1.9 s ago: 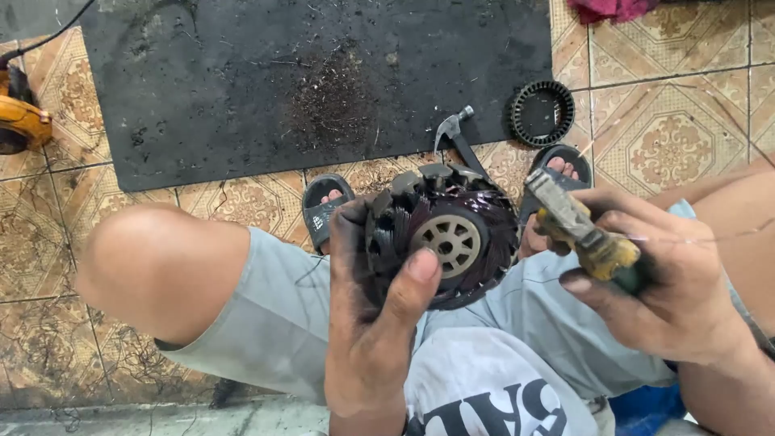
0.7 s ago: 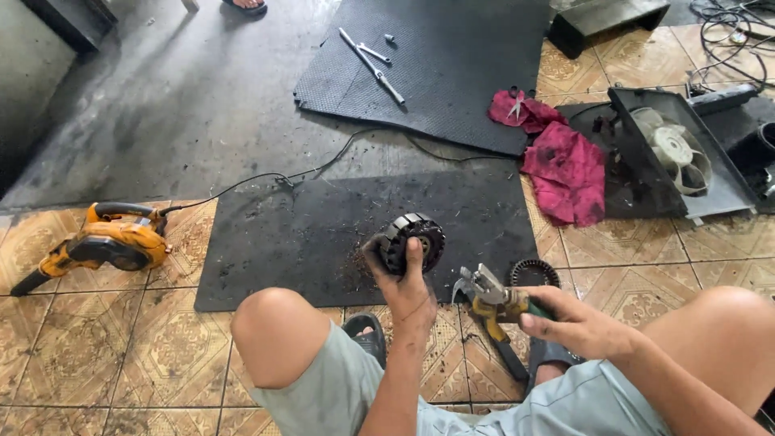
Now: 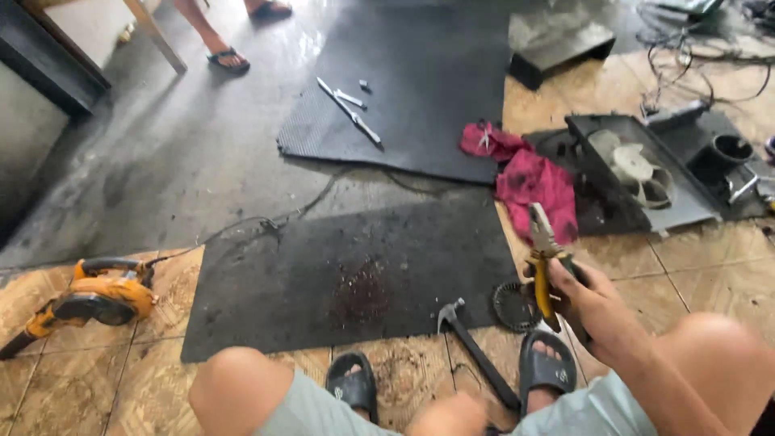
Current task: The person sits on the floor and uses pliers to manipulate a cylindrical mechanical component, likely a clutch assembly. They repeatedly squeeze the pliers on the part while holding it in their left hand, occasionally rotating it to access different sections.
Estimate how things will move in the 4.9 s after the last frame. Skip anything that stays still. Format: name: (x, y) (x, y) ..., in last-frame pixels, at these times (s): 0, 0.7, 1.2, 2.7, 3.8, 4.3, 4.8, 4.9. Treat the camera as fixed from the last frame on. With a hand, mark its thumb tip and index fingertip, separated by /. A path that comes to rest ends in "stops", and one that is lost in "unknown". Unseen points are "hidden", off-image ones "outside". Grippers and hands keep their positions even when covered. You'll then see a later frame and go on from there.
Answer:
round motor armature with dark windings: (451, 349) (416, 317) (403, 310) (415, 326) (427, 328) (404, 328) (413, 332) (414, 332)
pliers with yellow and green handles: (549, 260) (509, 308) (497, 282) (462, 295) (481, 306) (505, 310) (507, 316) (501, 319)
right hand: (551, 266)/(535, 266) (509, 332)/(525, 336) (485, 312)/(487, 301) (451, 309)/(455, 310) (464, 323)/(471, 313) (500, 334)/(508, 314) (502, 323)/(511, 313) (500, 327)/(513, 317)

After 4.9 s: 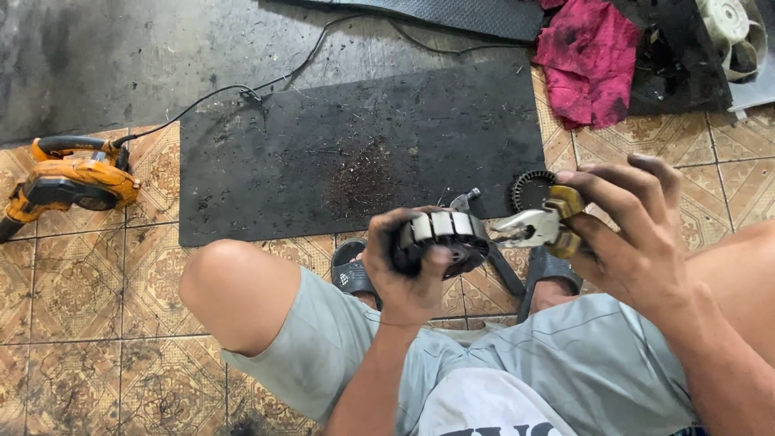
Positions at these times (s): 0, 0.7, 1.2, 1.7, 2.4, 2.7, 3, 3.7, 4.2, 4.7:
round motor armature with dark windings: (442, 243) (443, 248) (440, 244) (444, 244) (467, 252) (428, 232) (425, 223) (436, 228) (426, 220) (467, 229)
pliers with yellow and green handles: (555, 224) (540, 226) (537, 227) (537, 230) (547, 220) (568, 225) (528, 256) (519, 215) (510, 243) (534, 230)
left hand: (442, 250)/(416, 220) (400, 233)/(425, 217) (407, 236)/(422, 219) (403, 232)/(422, 218) (426, 250)/(435, 221) (364, 216)/(399, 199) (374, 202)/(394, 198) (392, 195)/(444, 198) (409, 178)/(405, 194) (470, 215)/(448, 208)
right hand: (552, 234)/(571, 222) (560, 212)/(556, 216) (558, 216)/(555, 226) (555, 221)/(554, 221) (538, 238)/(553, 220) (543, 247)/(556, 232) (516, 277)/(527, 259) (514, 238)/(523, 210) (506, 264)/(522, 251) (529, 253)/(553, 268)

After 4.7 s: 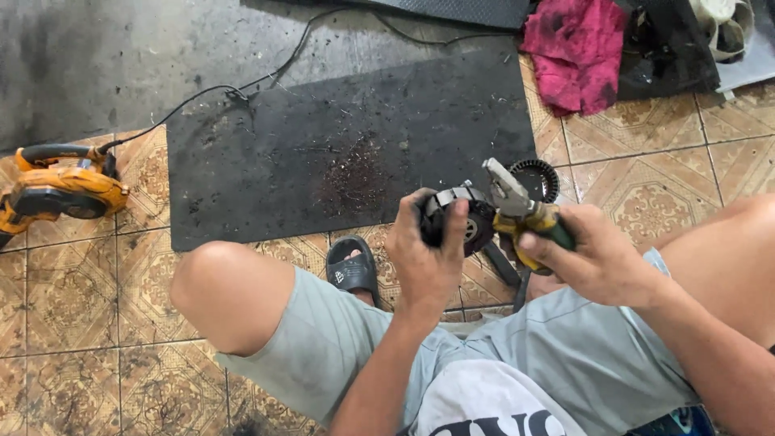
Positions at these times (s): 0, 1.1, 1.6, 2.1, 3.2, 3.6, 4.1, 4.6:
round motor armature with dark windings: (458, 220) (448, 235) (446, 224) (457, 233) (435, 226) (419, 214) (464, 235) (459, 233)
pliers with yellow and green handles: (526, 218) (525, 216) (512, 231) (537, 205) (508, 213) (498, 250) (541, 197) (536, 192)
left hand: (461, 206)/(439, 200) (445, 205)/(435, 211) (445, 212)/(428, 199) (454, 227)/(437, 210) (401, 183)/(422, 195) (405, 183)/(410, 188) (466, 224)/(451, 203) (459, 217)/(444, 208)
right hand: (521, 241)/(545, 255) (534, 229)/(548, 210) (511, 253)/(537, 270) (533, 223)/(533, 247) (504, 235)/(518, 214) (494, 269)/(510, 254) (526, 228)/(549, 240) (527, 219)/(548, 238)

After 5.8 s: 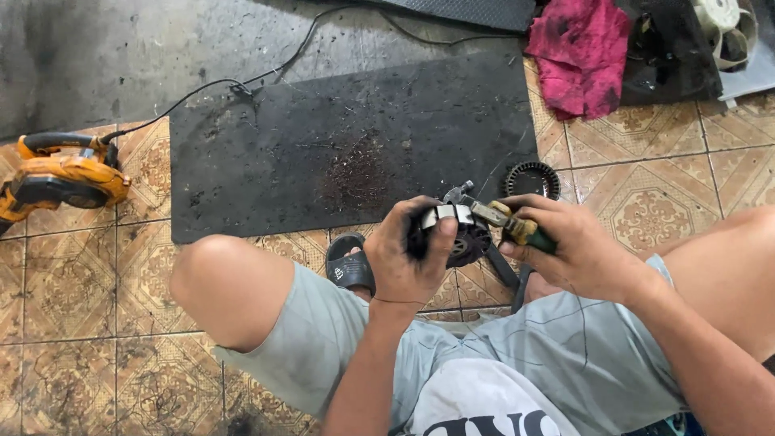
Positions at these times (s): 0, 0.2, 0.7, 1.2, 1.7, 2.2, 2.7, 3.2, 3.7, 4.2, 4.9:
round motor armature with dark windings: (451, 234) (449, 234) (449, 234) (443, 237) (450, 279) (448, 287) (415, 224) (420, 231) (405, 222) (414, 236) (412, 237)
pliers with yellow and green handles: (512, 225) (514, 225) (512, 228) (501, 229) (525, 239) (539, 231) (503, 261) (491, 270) (493, 261) (500, 270) (483, 289)
left hand: (447, 219)/(433, 209) (447, 222)/(432, 208) (442, 220)/(433, 209) (461, 238)/(437, 221) (445, 305)/(435, 267) (443, 315)/(430, 268) (400, 203)/(394, 202) (402, 211)/(404, 206) (384, 188)/(403, 200) (380, 208)/(394, 210) (363, 222)/(390, 210)
right hand: (499, 247)/(516, 237) (506, 248)/(537, 248) (508, 255)/(532, 248) (493, 252)/(512, 252) (548, 227)/(546, 258) (546, 265)/(568, 271) (523, 280)/(513, 288) (507, 280)/(512, 302) (486, 291)/(508, 276) (494, 296)/(515, 270) (477, 314)/(499, 291)

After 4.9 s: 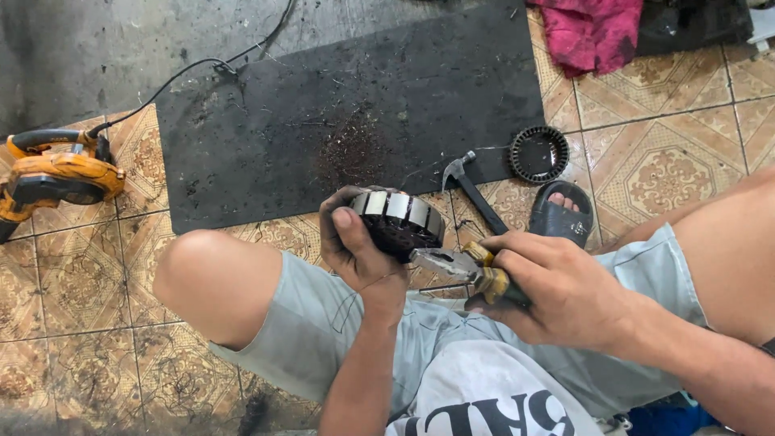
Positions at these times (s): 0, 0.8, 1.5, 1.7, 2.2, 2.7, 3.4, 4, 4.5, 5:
round motor armature with dark windings: (398, 224) (388, 245) (388, 262) (385, 252) (384, 248) (388, 243) (410, 224) (385, 212) (413, 238) (433, 259)
pliers with yellow and green handles: (481, 274) (485, 286) (486, 293) (489, 287) (493, 283) (486, 284) (491, 272) (508, 276) (533, 223) (531, 244)
left hand: (342, 211)/(373, 195) (333, 257)/(349, 226) (339, 296)/(350, 250) (331, 280)/(345, 237) (329, 271)/(345, 232) (335, 257)/(348, 225) (350, 210)/(373, 196) (362, 223)/(355, 199) (393, 257)/(381, 219) (437, 295)/(423, 238)
right hand: (474, 301)/(498, 274) (483, 311)/(503, 276) (488, 312)/(509, 282) (485, 313)/(508, 277) (484, 319)/(511, 278) (478, 311)/(506, 279) (502, 307)/(512, 307) (515, 304)/(539, 302) (524, 269)/(525, 216) (524, 278)/(531, 247)

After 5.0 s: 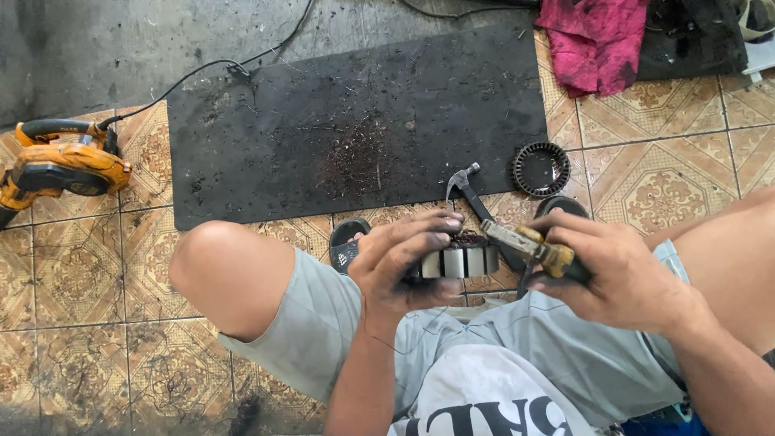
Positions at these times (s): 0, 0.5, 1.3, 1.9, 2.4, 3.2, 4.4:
round motor armature with dark windings: (452, 258) (448, 276) (452, 283) (432, 233) (428, 235) (425, 238) (428, 251)
pliers with yellow and green handles: (539, 252) (530, 274) (535, 270) (528, 249) (510, 253) (506, 262) (506, 278)
left hand: (455, 293)/(442, 239) (483, 344)/(444, 289) (404, 289)/(434, 246) (371, 195)/(435, 202) (366, 204)/(424, 199) (357, 195)/(431, 204) (372, 207)/(437, 217)
right hand: (531, 285)/(539, 255) (538, 297)/(532, 306) (524, 307)/(541, 276) (521, 282)/(536, 268) (502, 288)/(509, 245) (491, 288)/(516, 269) (508, 309)/(503, 286)

